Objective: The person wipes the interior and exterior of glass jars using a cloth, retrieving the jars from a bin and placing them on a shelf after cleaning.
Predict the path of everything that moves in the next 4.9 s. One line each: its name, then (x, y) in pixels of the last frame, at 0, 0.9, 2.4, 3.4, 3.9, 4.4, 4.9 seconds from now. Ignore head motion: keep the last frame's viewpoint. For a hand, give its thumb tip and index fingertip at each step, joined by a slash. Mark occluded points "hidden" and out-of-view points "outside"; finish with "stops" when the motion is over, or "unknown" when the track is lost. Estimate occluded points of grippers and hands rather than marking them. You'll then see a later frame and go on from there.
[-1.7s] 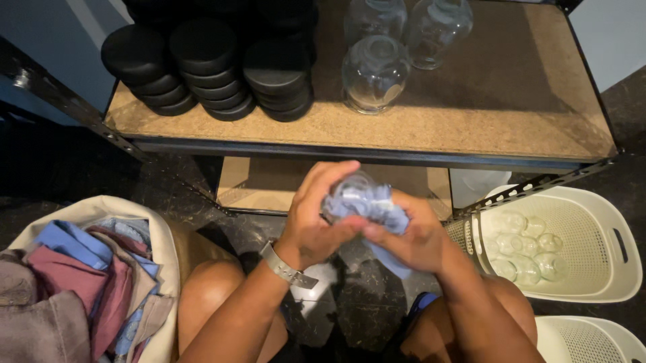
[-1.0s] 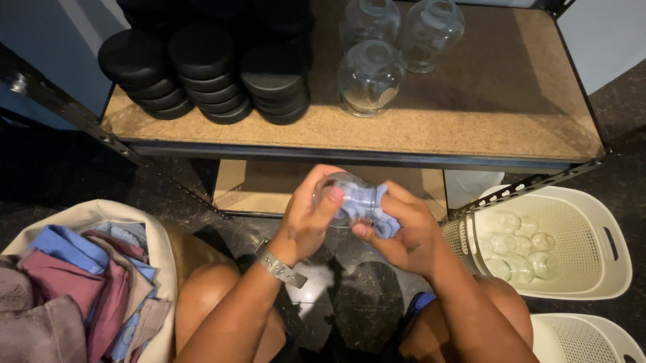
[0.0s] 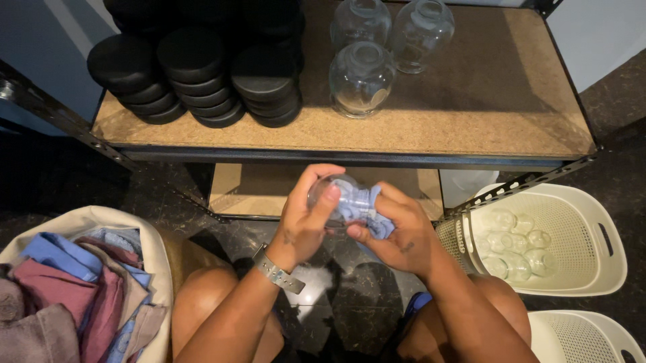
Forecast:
light blue cloth: (365, 210) (368, 204) (392, 204) (390, 209) (383, 212) (390, 210) (384, 211)
round clear glass jar: (337, 202) (342, 198) (364, 192) (362, 198) (352, 196) (363, 196) (356, 191)
left hand: (337, 187)/(344, 171) (329, 183)/(344, 183) (359, 223)/(357, 163) (363, 235)/(365, 179) (334, 199)/(340, 161) (368, 233)/(366, 179) (337, 204)/(342, 159)
right hand: (348, 228)/(356, 222) (356, 223)/(360, 213) (379, 207)/(379, 205) (379, 204)/(373, 210) (372, 213)/(369, 216) (392, 204)/(379, 210) (376, 209)/(373, 214)

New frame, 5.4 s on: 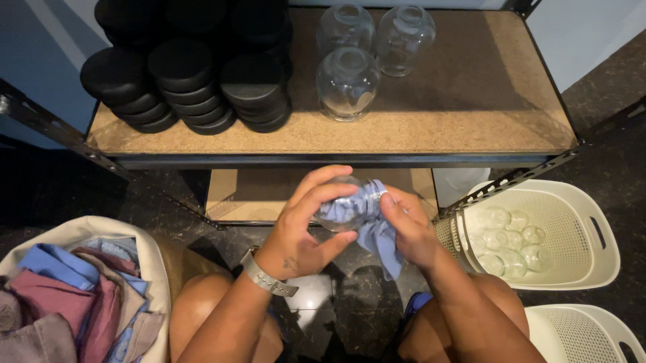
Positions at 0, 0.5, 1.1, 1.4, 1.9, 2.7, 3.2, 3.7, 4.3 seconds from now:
light blue cloth: (373, 219) (392, 190) (370, 219) (380, 226) (368, 211) (378, 213) (397, 233) (377, 203) (388, 218)
round clear glass jar: (345, 204) (315, 188) (339, 220) (352, 223) (341, 216) (340, 208) (360, 232) (348, 203) (357, 220)
left hand: (359, 235)/(355, 187) (301, 181)/(304, 162) (364, 252)/(348, 187) (376, 270)/(366, 202) (329, 204)/(349, 193) (342, 210)/(330, 181) (388, 269)/(373, 215) (326, 221)/(344, 174) (365, 250)/(370, 202)
right hand: (385, 198)/(357, 201) (387, 229)/(384, 192) (337, 257)/(343, 201) (370, 218)/(360, 194) (342, 239)/(367, 190) (348, 221)/(365, 195) (344, 240)/(377, 197) (335, 229)/(380, 177) (356, 217)/(377, 187)

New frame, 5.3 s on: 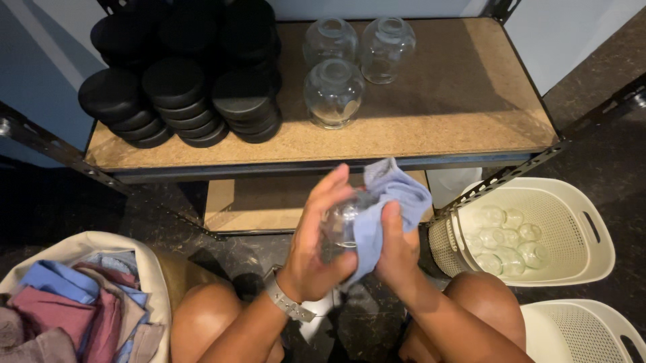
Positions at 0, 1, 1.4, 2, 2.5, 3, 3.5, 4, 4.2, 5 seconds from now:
light blue cloth: (388, 210) (388, 214) (392, 215) (379, 221) (388, 213) (410, 200) (437, 153) (433, 134) (429, 131) (423, 118)
round clear glass jar: (348, 218) (347, 214) (352, 231) (339, 222) (360, 225) (334, 192) (385, 129) (391, 112) (390, 91) (390, 91)
left hand: (353, 257)/(351, 189) (325, 219)/(342, 188) (366, 267)/(351, 195) (341, 233)/(344, 205) (377, 261)/(346, 205) (352, 218)/(311, 168) (419, 148)/(378, 103) (410, 161)/(383, 116) (405, 177)/(401, 145) (406, 169)/(403, 134)
right hand: (393, 207)/(380, 184) (382, 218)/(376, 200) (377, 225)/(369, 213) (385, 204)/(369, 191) (387, 193)/(372, 203) (388, 207)/(404, 185) (413, 163)/(444, 155) (407, 149)/(444, 143) (403, 145)/(446, 131) (398, 127)/(443, 117)

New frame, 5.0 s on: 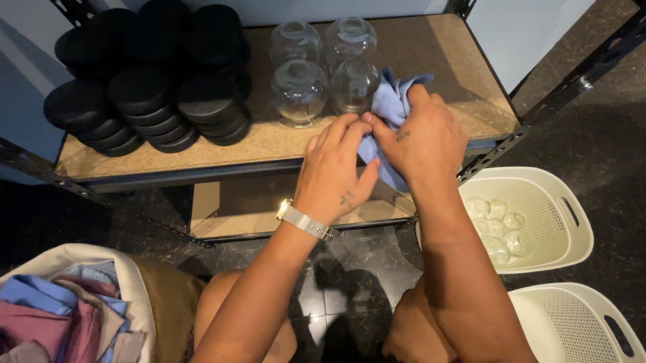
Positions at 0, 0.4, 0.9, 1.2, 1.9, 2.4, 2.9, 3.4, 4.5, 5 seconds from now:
light blue cloth: (390, 113) (385, 113) (384, 114) (421, 127) (512, 232) (487, 232) (472, 220) (540, 228) (338, 190) (305, 226)
round clear glass jar: hidden hidden hidden hidden hidden hidden hidden (467, 234) (307, 208) (311, 227)
left hand: (375, 164)/(370, 130) (375, 162)/(367, 127) (374, 162)/(372, 131) (411, 185)/(412, 158) (499, 246)/(507, 224) (457, 247)/(458, 231) (479, 215)/(467, 216) (477, 230)/(474, 216) (284, 197)/(306, 187) (284, 202)/(301, 208)
right hand: (366, 124)/(408, 111) (365, 120)/(407, 107) (368, 124)/(404, 104) (415, 145)/(431, 136) (505, 219)/(504, 210) (492, 225)/(494, 220) (489, 207)/(488, 204) (528, 201)/(526, 197) (324, 212)/(362, 157) (297, 270)/(303, 208)

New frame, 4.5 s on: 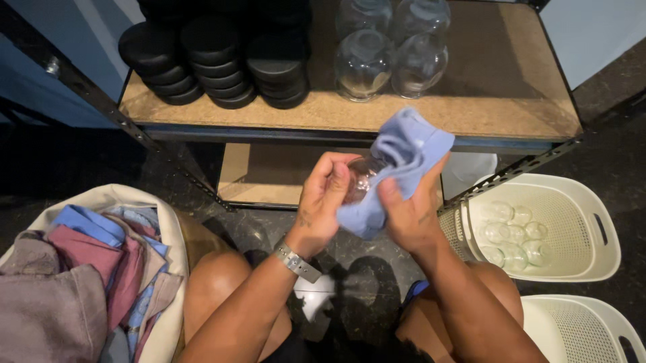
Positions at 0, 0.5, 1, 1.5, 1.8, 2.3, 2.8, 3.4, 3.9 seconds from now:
light blue cloth: (398, 166) (360, 196) (384, 197) (359, 189) (349, 204) (373, 199) (392, 196) (418, 172) (381, 220)
round clear glass jar: (361, 180) (363, 199) (365, 218) (333, 212) (337, 212) (345, 211) (361, 186) (349, 180) (354, 187)
left hand: (343, 165)/(360, 160) (329, 173)/(343, 182) (378, 234)/(363, 192) (331, 174)/(347, 173) (333, 185)/(340, 189) (362, 216)/(352, 193) (396, 234)/(355, 153) (376, 211)/(334, 155) (364, 204)/(351, 155)
right hand: (383, 186)/(426, 137) (346, 237)/(361, 179) (376, 168)/(363, 181) (340, 230)/(366, 182) (343, 237)/(345, 187) (373, 189)/(369, 172) (387, 148)/(346, 165) (369, 190)/(369, 164) (369, 243)/(356, 213)

